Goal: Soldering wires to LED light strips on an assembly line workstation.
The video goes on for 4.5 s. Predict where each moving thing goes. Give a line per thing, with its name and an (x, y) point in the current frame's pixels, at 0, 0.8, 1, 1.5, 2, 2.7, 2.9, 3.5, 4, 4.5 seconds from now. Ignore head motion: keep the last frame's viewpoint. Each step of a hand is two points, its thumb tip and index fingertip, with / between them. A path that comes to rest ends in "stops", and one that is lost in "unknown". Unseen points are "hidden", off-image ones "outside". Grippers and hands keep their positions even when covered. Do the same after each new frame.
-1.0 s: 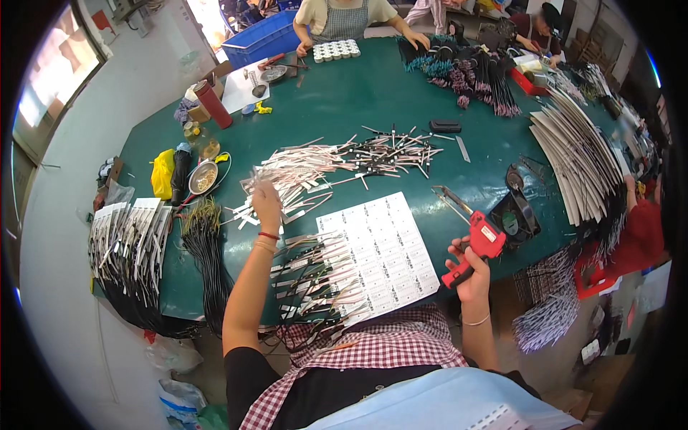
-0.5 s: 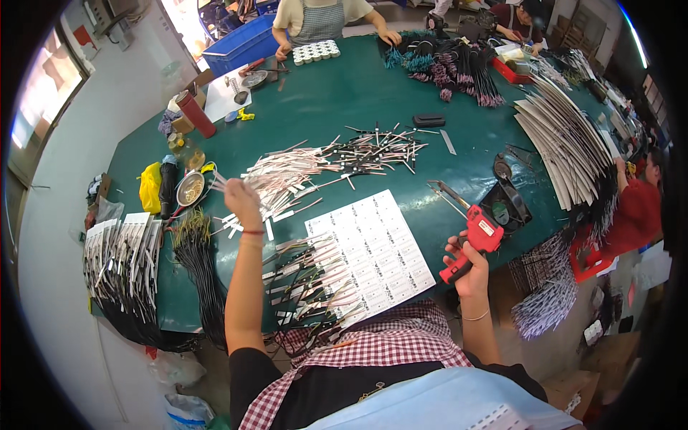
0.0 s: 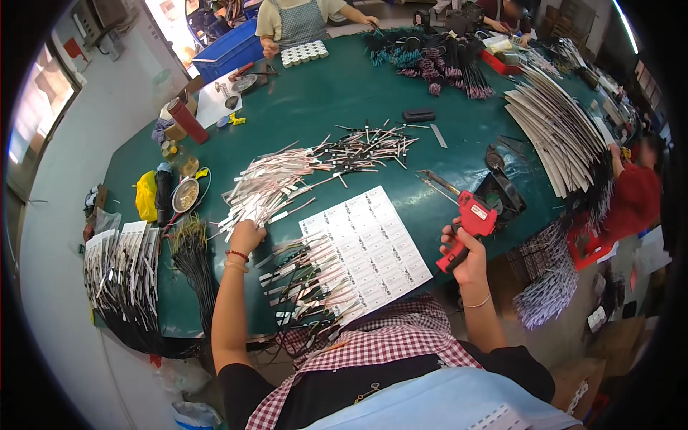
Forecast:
red soldering gun: (474, 215) (480, 217) (493, 217) (488, 220) (479, 218) (500, 237) (500, 240) (456, 254) (434, 244) (417, 236)
small bunch of white LED strips with pink wires: (248, 220) (248, 202) (205, 191) (232, 218) (278, 207) (259, 206) (279, 220) (396, 289) (376, 288) (380, 254)
left hand: (262, 228)/(254, 232) (260, 201)/(258, 211) (216, 191)/(225, 200) (233, 212)/(240, 210) (285, 220)/(283, 210) (247, 190)/(253, 193) (272, 195)/(275, 207) (405, 296)/(405, 304) (386, 287)/(385, 293) (389, 262)/(392, 269)
right hand: (462, 229)/(459, 220) (468, 231)/(464, 222) (480, 230)/(474, 220) (474, 236)/(469, 223) (461, 235)/(457, 222) (482, 252)/(479, 240) (483, 253)/(479, 240) (423, 281)/(432, 259) (410, 271)/(412, 268) (402, 260)/(406, 258)

